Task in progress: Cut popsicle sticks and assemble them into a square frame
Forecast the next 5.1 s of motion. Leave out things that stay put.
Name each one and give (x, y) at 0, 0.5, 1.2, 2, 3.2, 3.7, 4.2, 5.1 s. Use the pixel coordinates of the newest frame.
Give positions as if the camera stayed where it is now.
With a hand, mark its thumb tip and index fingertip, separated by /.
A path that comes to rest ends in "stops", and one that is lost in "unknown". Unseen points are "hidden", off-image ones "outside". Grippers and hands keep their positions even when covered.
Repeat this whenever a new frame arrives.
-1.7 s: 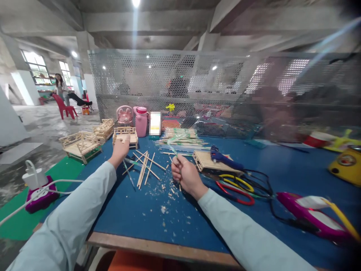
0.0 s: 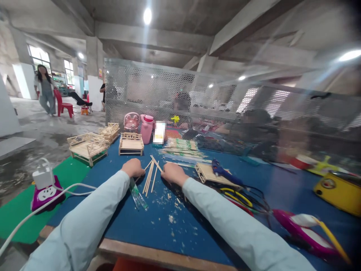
bundle of wooden sticks: (151, 175) (152, 176) (160, 180) stops
clear and green plastic wrappers: (138, 196) (143, 197) (142, 199) hidden (138, 173) (128, 179) (173, 180) (184, 191)
wrapped pair of chopsticks: hidden hidden hidden (181, 192) (149, 161) (142, 168) hidden hidden
right hand: (162, 175)/(164, 175) (152, 177)/(158, 183) (171, 153)/(172, 150) (176, 187)/(171, 186) (173, 189)/(176, 198) (184, 170)/(183, 177) (172, 175)/(172, 188) (179, 171)/(174, 179)

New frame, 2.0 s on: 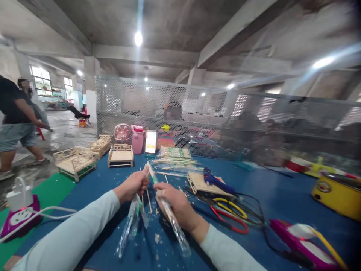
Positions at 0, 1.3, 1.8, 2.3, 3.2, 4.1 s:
clear and green plastic wrappers: hidden (124, 185) (115, 192) (157, 190) (168, 202) (162, 209)
wrapped pair of chopsticks: (165, 203) (134, 172) (130, 180) hidden hidden hidden
right hand: (160, 198)/(155, 197) (157, 201)/(162, 211) (169, 179)/(169, 186) (156, 186)/(157, 199) (162, 181)/(159, 189) (161, 186)/(165, 194)

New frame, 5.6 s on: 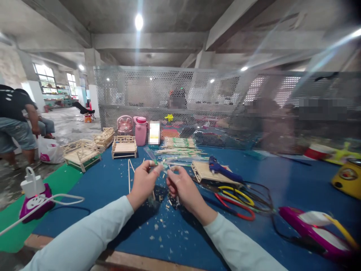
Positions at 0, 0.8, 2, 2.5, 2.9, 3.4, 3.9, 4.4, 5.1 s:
clear and green plastic wrappers: (160, 169) (169, 183) (161, 191) (166, 190) (166, 178) (169, 193) (158, 176) (196, 180) (172, 178)
left hand: (161, 166)/(159, 170) (169, 176)/(170, 177) (167, 172)/(163, 178) (173, 179)/(162, 192) (173, 175)/(175, 178) (167, 168)/(167, 176) (135, 146)/(135, 149) unknown
right hand: (167, 169)/(169, 172) (174, 164)/(174, 170) (166, 176)/(166, 174) (172, 175)/(170, 178) (173, 174)/(169, 171) (169, 177)/(164, 174) (168, 181)/(163, 181) (198, 181)/(197, 182) (182, 180)/(181, 177)

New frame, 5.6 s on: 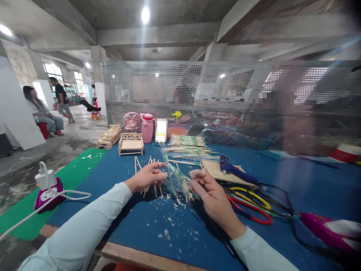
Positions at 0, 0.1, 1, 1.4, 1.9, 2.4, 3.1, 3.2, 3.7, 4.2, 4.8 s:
bundle of wooden sticks: (149, 181) (149, 181) (149, 181) (150, 174) (145, 176) (143, 173) (142, 170) (144, 169) (144, 167) (145, 165) (144, 153)
pile of wood offcuts: (186, 188) (186, 188) (186, 188) (186, 188) (186, 188) (184, 188) (184, 182) (184, 182) (180, 180) (175, 178) (165, 176)
black-handled cutters: (205, 211) (205, 211) (205, 211) (207, 204) (219, 212) (220, 210) (223, 207) stops
left hand: (170, 177)/(169, 170) (172, 182)/(172, 173) (148, 162)/(144, 159) (157, 177)/(151, 167) (151, 172)/(143, 163) (143, 174)/(143, 164) (140, 176)/(142, 166) (140, 176)/(142, 166) (138, 172)/(141, 169) (140, 171)/(141, 168) (144, 163)/(144, 159)
right hand: (190, 181)/(189, 176) (187, 182)/(186, 177) (193, 201)/(205, 205) (216, 221)/(223, 231) (224, 220)/(230, 232) (187, 198)/(192, 191) (155, 257)/(142, 220) (158, 221)/(149, 199) (178, 190)/(193, 176) (170, 195)/(185, 179) (168, 166)/(173, 161)

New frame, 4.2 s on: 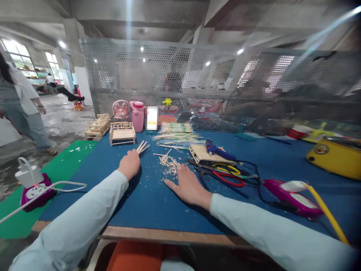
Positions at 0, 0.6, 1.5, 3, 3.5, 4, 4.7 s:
bundle of wooden sticks: (139, 151) (140, 140) (147, 141) (148, 138) (152, 138) (158, 141) (167, 169)
pile of wood offcuts: (168, 162) (159, 161) (152, 163) hidden hidden hidden (143, 157)
left hand: (134, 159)/(135, 156) (137, 151)/(137, 147) (143, 154)/(144, 147) (144, 152)/(145, 145) (147, 153)/(149, 143) (151, 158)/(154, 145) (160, 174)/(162, 172)
right hand: (164, 177)/(177, 162) (160, 151)/(165, 147) (152, 147)/(154, 143) unknown

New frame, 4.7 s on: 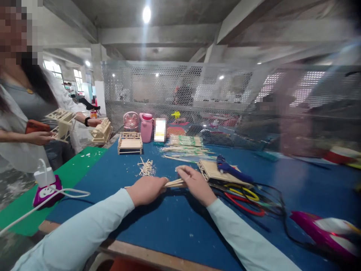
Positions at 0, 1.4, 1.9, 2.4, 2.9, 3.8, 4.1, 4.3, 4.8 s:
bundle of wooden sticks: (171, 184) (179, 184) (170, 181) (176, 177) (176, 164) (179, 161) stops
pile of wood offcuts: (147, 169) (147, 169) (147, 169) (149, 172) (151, 175) (139, 167) (135, 167) stops
left hand: (164, 189)/(166, 187) (176, 192)/(173, 195) (166, 186)/(162, 190) (166, 184)/(164, 162) (156, 168)/(154, 168) (165, 187)/(161, 173) (175, 182)/(169, 166) (171, 170)/(164, 161) (172, 182)/(166, 166)
right hand: (178, 168)/(177, 172) (203, 156)/(203, 174) (176, 186)/(172, 172) (183, 181)/(186, 186) (180, 172)/(182, 179) (183, 170)/(182, 175) stops

